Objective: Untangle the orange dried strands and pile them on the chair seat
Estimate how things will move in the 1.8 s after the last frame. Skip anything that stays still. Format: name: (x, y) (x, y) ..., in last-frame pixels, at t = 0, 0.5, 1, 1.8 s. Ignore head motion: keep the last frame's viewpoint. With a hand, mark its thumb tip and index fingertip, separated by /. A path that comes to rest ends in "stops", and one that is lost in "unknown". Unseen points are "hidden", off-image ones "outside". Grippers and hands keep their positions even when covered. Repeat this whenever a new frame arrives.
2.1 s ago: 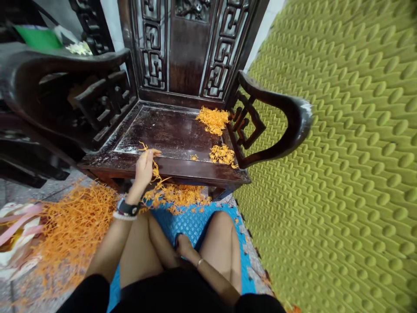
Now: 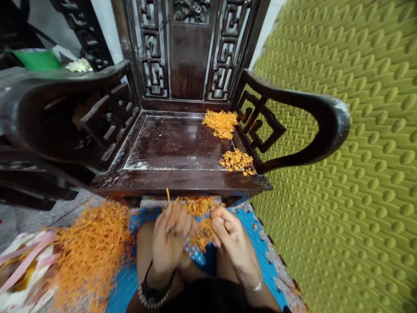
branching orange strand: (199, 231) (196, 185) (195, 161) (200, 260)
right hand: (220, 211)/(217, 219) (245, 169)/(242, 161) (244, 174)/(240, 170) (214, 237)/(211, 244)

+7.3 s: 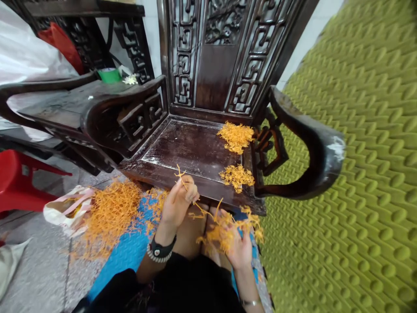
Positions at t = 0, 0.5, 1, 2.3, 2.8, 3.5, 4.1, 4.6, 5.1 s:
branching orange strand: (225, 228) (246, 222) (207, 239) (179, 293) (178, 279) (150, 229) (168, 253) (146, 265) (157, 257)
left hand: (184, 179)/(191, 183) (186, 173)/(182, 171) (212, 214)/(213, 214) (177, 279)/(165, 284) (174, 257)/(171, 273) (150, 204)/(145, 221) (187, 235)/(175, 249) (145, 254)/(145, 265) (171, 235)/(162, 258)
right hand: (242, 218)/(216, 211) (250, 217)/(236, 220) (233, 214)/(223, 207) (301, 296)/(236, 291) unknown

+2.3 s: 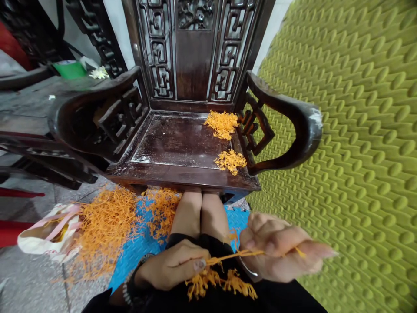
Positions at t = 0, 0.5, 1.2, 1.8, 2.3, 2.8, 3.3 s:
branching orange strand: (215, 274) (202, 265) (159, 229) (186, 245) (168, 262) (179, 251) (189, 248)
left hand: (206, 264)/(193, 273) (194, 247)/(193, 262) (153, 205)/(151, 222) (200, 224)/(191, 240) (165, 252)/(167, 263) (188, 227)/(183, 251) (202, 234)/(198, 251)

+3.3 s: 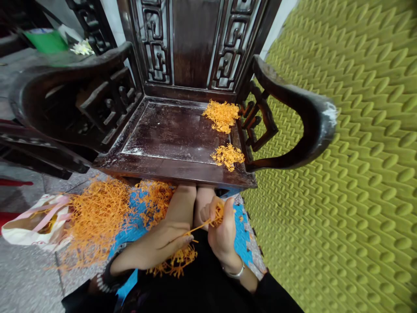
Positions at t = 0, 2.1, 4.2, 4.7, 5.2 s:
branching orange strand: (179, 250) (167, 258) hidden (56, 285) (140, 235)
tangled bunch of orange strands: (154, 201) (154, 201) (145, 121) (162, 107) (162, 107)
left hand: (193, 235)/(188, 251) (159, 257)/(149, 283) unknown
right hand: (228, 195)/(213, 217) (311, 184)/(265, 204) (157, 111)/(156, 102) (145, 132)/(145, 127) (144, 201)/(137, 208)

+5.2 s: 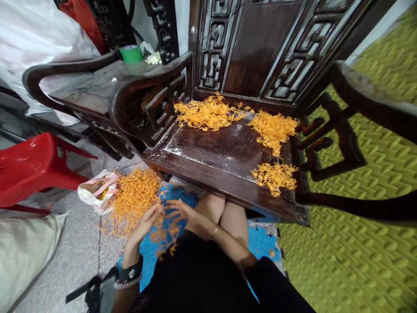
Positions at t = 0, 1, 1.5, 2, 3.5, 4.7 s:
branching orange strand: (166, 233) (222, 224) (273, 268) hidden (252, 266) (251, 290)
left hand: (164, 208)/(163, 213) (191, 183)/(189, 182) (254, 191)/(252, 187) (262, 182)/(265, 182) (250, 224)/(244, 239) (252, 245)/(238, 264)
right hand: (174, 201)/(166, 204) (227, 230)/(224, 229) (276, 264)/(259, 254) unknown

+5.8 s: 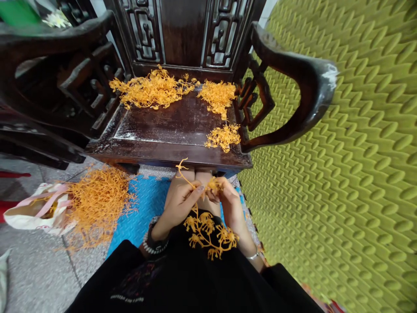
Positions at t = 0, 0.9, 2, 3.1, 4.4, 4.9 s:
branching orange strand: (207, 223) (201, 244) (189, 196) (203, 171) (200, 203) (204, 193)
left hand: (203, 186)/(201, 201) (195, 179)/(197, 203) (162, 168)/(170, 173) (192, 190)/(189, 203) (200, 188)/(197, 216) (209, 187)/(210, 199)
right hand: (222, 184)/(213, 193) (250, 187)/(242, 209) (226, 129)/(224, 130) (202, 176)/(210, 184) (218, 193)/(210, 201) (214, 189)/(206, 188)

